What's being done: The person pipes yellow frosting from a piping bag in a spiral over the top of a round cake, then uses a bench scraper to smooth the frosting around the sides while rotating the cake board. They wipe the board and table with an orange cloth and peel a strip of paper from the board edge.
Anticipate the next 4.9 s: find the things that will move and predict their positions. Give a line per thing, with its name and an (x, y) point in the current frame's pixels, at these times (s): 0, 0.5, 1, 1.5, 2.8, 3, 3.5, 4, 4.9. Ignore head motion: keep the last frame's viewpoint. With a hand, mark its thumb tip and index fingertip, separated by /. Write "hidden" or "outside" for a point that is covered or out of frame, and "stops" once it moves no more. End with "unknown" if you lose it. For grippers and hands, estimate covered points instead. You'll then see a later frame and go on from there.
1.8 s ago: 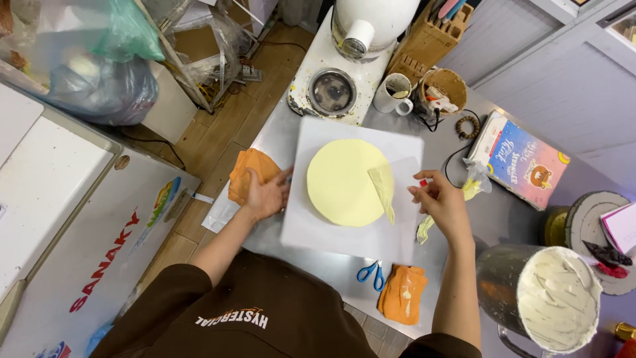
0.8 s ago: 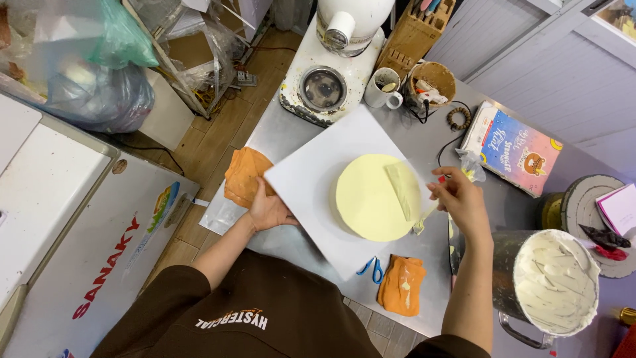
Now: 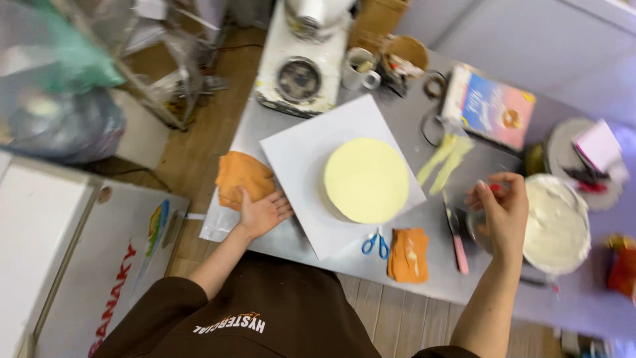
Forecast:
yellow frosted cake on white square board: (362, 180) (373, 200) stops
clear plastic bench scraper: (465, 172) (507, 327) (477, 345) (450, 303) (548, 344) (540, 343) hidden hidden (506, 305)
orange cloth with frosting smears: (408, 256) (408, 256) (409, 266) (404, 269) (509, 292) (501, 311) outside (522, 352) (482, 312)
left hand: (237, 183)/(291, 189) (369, 291)/(357, 296) (430, 251)/(426, 243) (419, 263)/(413, 250) (547, 276)/(534, 267) (567, 295)/(554, 287) outside (540, 349)/(534, 328) (485, 304)/(482, 298)
right hand: (477, 187)/(487, 180) (526, 346)/(514, 332) outside/(490, 343) (468, 309)/(459, 297) outside/(564, 344) (580, 354)/(557, 343) outside/(555, 347) (559, 349)/(547, 342) (520, 325)/(498, 317)

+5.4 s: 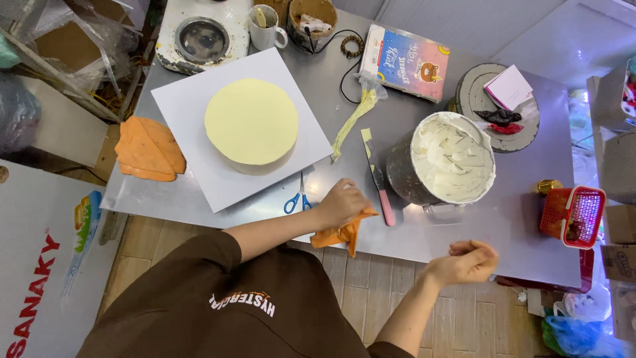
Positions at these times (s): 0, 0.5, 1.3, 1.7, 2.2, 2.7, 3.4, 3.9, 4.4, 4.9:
yellow frosted cake on white square board: (250, 123) (250, 123) (214, 119) (214, 109) (235, 91) (217, 76) (220, 116) (239, 92) (212, 81) (214, 116)
clear plastic bench scraper: (443, 227) (413, 230) (342, 170) (312, 166) (299, 148) (265, 133) (265, 167) (277, 148) (253, 135) (260, 172)
orange cloth with frosting smears: (343, 231) (338, 221) (349, 212) stops
left hand: (359, 209)/(362, 208) (322, 260)/(338, 218) (176, 180)/(187, 165) (150, 141)/(196, 152) (139, 146)/(193, 140) (144, 150)/(194, 143) (179, 153)/(220, 155) (166, 151)/(210, 154) (170, 150)/(222, 161) (174, 149)/(219, 154)
right hand: (496, 255)/(474, 247) (435, 247)/(419, 248) (342, 178)/(346, 170) (313, 174)/(319, 166) (291, 162)/(295, 151) (261, 154)/(266, 142) (256, 193)/(261, 179) (268, 168)/(274, 156) (246, 156)/(252, 144) (255, 197)/(258, 184)

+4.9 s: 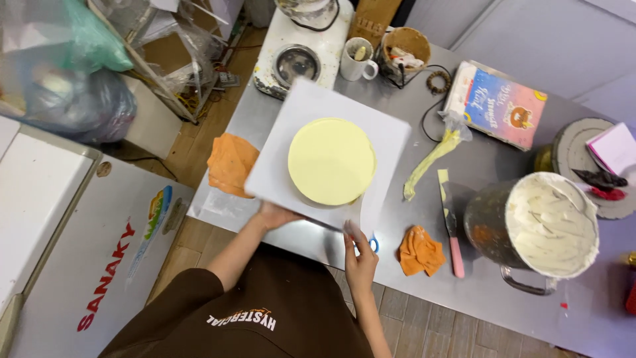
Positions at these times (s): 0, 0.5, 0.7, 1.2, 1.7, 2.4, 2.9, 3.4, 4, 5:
yellow frosted cake on white square board: (331, 161) (363, 144) (360, 136) (332, 158) (362, 154) (339, 144) (350, 167) (358, 148) (343, 138) (348, 149)
clear plastic bench scraper: (354, 211) (380, 193) (377, 183) (362, 205) (385, 203) (366, 187) (375, 220) (436, 241) (431, 239) (356, 166)
left hand: (269, 176)/(304, 182) (274, 189)/(313, 193) (260, 185)/(304, 188) (260, 182)/(299, 181) (284, 183)/(312, 184) (255, 182)/(291, 176) (272, 186)/(309, 184) (236, 185)/(281, 172) (292, 184)/(286, 176) (281, 183)/(281, 173)
right hand: (347, 236)/(351, 223) (369, 213)/(376, 200) (369, 203)/(375, 190) (359, 227)/(362, 214) (376, 223)/(382, 211) (361, 210)/(367, 195) (368, 247)/(373, 232) (434, 260)/(438, 249) (429, 255)/(448, 243) (365, 169)/(376, 143)

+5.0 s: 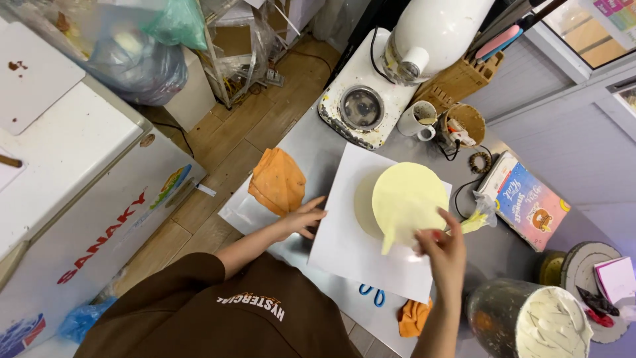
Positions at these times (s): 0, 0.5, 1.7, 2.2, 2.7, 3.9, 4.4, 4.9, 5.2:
yellow frosted cake on white square board: (405, 206) (395, 192) (400, 201) stops
clear plastic bench scraper: (410, 227) (386, 194) hidden hidden (459, 269) (425, 251) (393, 244) (378, 238) (375, 238)
larger orange cloth: (277, 182) (277, 182) (283, 179) (283, 186) (280, 190) (274, 178) (288, 190) (283, 186) (278, 180)
left hand: (325, 213)/(322, 198) (318, 191)/(322, 186) (267, 173)/(261, 168) (291, 157)/(296, 152) (284, 161)/(281, 158) (241, 159)/(234, 144) (314, 182)/(320, 175) (310, 202)/(315, 192) (309, 189)/(310, 185)
right hand: (420, 233)/(437, 211) (392, 191)/(405, 176) unknown

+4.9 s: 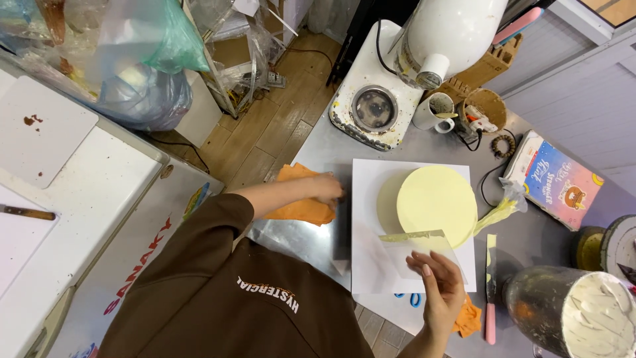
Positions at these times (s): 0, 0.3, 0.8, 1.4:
clear plastic bench scraper: (417, 254) (414, 254) (399, 250) (380, 248)
larger orange cloth: (301, 197) (296, 194) (288, 194) (286, 191)
left hand: (332, 212)/(335, 200) (331, 201)/(331, 197) (311, 155)/(304, 150) (312, 119)/(302, 118)
right hand: (426, 268)/(433, 253) (424, 267)/(431, 253) (412, 263)/(416, 247) (396, 258)/(397, 240)

